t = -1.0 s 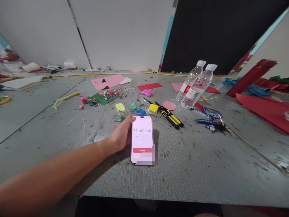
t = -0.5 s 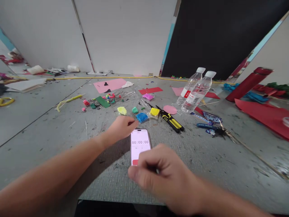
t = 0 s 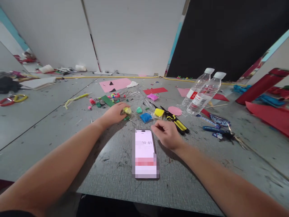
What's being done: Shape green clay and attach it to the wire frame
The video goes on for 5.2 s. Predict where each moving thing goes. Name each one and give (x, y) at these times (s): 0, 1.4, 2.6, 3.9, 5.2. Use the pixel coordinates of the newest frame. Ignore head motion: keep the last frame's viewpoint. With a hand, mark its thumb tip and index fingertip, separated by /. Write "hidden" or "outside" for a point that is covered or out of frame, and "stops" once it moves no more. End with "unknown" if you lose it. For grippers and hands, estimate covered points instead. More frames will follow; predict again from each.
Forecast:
pale yellow clay in clear wrapper: (127, 110) (147, 121) (144, 128) (152, 132) (151, 135)
left hand: (126, 116)/(131, 110) (148, 125)/(146, 122) (149, 131)/(147, 133) (148, 126)/(146, 128) (150, 128)/(149, 130)
right hand: (151, 127)/(159, 133) (153, 125)/(155, 121) (150, 130)/(148, 130) (155, 128)/(158, 122) (153, 125)/(160, 133)

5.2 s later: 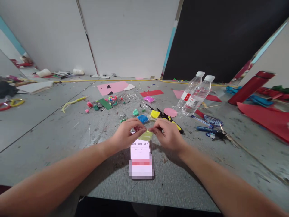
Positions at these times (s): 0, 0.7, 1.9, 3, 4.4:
smartphone: (141, 156) (141, 151) (104, 132) (110, 130) (110, 131)
pale yellow clay in clear wrapper: (146, 136) (157, 118) (158, 124) stops
left hand: (146, 129)/(145, 131) (144, 169)/(141, 139) (111, 136)/(99, 128) (106, 126)/(104, 116) (111, 124)/(106, 116)
right hand: (149, 127)/(156, 134) (160, 119)/(163, 113) (136, 123)/(137, 125) (141, 122)/(141, 124) (124, 144)/(118, 136)

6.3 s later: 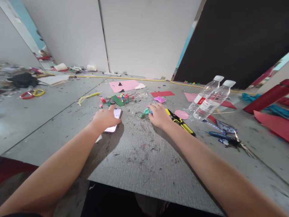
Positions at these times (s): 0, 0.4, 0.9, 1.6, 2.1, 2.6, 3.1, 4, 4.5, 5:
smartphone: (114, 120) (113, 117) (112, 115) stops
green clay lump: (147, 112) (153, 112) (161, 113) (162, 124) (161, 126) (158, 127) (158, 127) (159, 126) (164, 125) (160, 127)
left hand: (120, 120)/(112, 108) (119, 117)/(112, 108) (118, 115)/(109, 106) (119, 114)/(108, 104) (158, 128)/(158, 118) (157, 127)/(157, 129) (163, 129)/(154, 132) (157, 126)/(158, 126) (162, 128)/(164, 125) (157, 126)/(161, 125)
right hand: (150, 113)/(146, 109) (143, 112)/(143, 109) (160, 114)/(158, 115) (158, 124)/(160, 127) (159, 127)/(159, 128) (158, 130)/(158, 133) (155, 131)/(156, 130) (156, 130)/(160, 132) (165, 125)/(162, 127) (161, 127)/(153, 126)

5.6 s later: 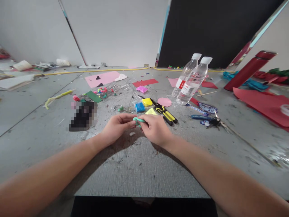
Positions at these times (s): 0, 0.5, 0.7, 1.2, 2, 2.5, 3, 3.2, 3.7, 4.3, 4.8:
green clay lump: (139, 121) (134, 124) (134, 124) (136, 122) (139, 121) (137, 126) (137, 123) (140, 120) (136, 122) stops
left hand: (137, 123)/(138, 117) (135, 122)/(136, 122) (135, 124)/(138, 124) (138, 125)/(133, 126) (138, 126)/(140, 123) (136, 126)/(129, 130) (137, 124)/(136, 123) (138, 124)/(139, 123) (139, 124)/(135, 128) (136, 124)/(134, 124) (136, 126)/(136, 122)
right hand: (139, 122)/(136, 125) (135, 128)/(131, 124) (134, 127)/(134, 128) (139, 124)/(138, 128) (141, 122)/(138, 124) (137, 131)/(132, 124) (134, 128)/(137, 126) (136, 124)/(141, 126) (139, 124)/(138, 127) (139, 127)/(141, 130) (140, 126)/(146, 129)

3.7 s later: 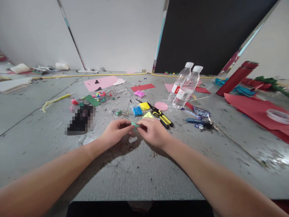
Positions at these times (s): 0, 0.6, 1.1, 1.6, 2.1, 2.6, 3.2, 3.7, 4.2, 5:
green clay lump: (135, 125) (132, 125) (134, 126) (136, 125) (132, 130) (136, 126) (136, 132) (134, 123) (136, 129) (127, 124)
left hand: (137, 127)/(134, 131) (134, 127)/(133, 127) (134, 129)/(134, 126) (137, 134)/(139, 123) (135, 132)/(134, 130) (134, 127)/(136, 125) (136, 133)/(136, 130) (131, 125)/(128, 126) (136, 137)/(139, 128) (132, 125)/(127, 127)
right hand: (137, 128)/(136, 130) (137, 130)/(139, 133) (138, 130)/(144, 132) (141, 127)/(146, 131) (131, 137)/(140, 135) (136, 128)/(142, 134) (136, 137)/(135, 138) (138, 121)/(133, 121) (131, 130)/(137, 130) (158, 124)/(152, 120)

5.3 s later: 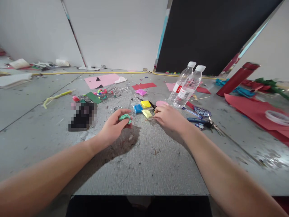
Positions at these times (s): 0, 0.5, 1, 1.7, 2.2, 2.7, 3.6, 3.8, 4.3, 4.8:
pale yellow clay in clear wrapper: (147, 113) (137, 121) (135, 122) (135, 121) (134, 119) (135, 123) (135, 125) (133, 124) (136, 121) (138, 122)
green clay lump: (125, 118) (130, 126) (127, 126) (129, 127) (122, 116) (125, 121) (124, 118) (121, 117) (128, 116) (132, 121)
left hand: (131, 120)/(131, 116) (139, 126)/(136, 131) (138, 127)/(132, 134) (138, 127)/(133, 134) (133, 120)/(130, 114) (136, 124)/(131, 124) (135, 121)/(133, 120) (134, 121)/(130, 117) (134, 119)/(134, 116) (139, 126)/(139, 125)
right hand: (156, 119)/(154, 122) (136, 128)/(139, 133) (135, 130)/(138, 133) (140, 126)/(136, 126) (140, 122)/(142, 123) (138, 125)/(137, 125) (148, 116)/(151, 120) (159, 100)/(157, 105) (138, 124)/(142, 122) (137, 123)/(141, 123)

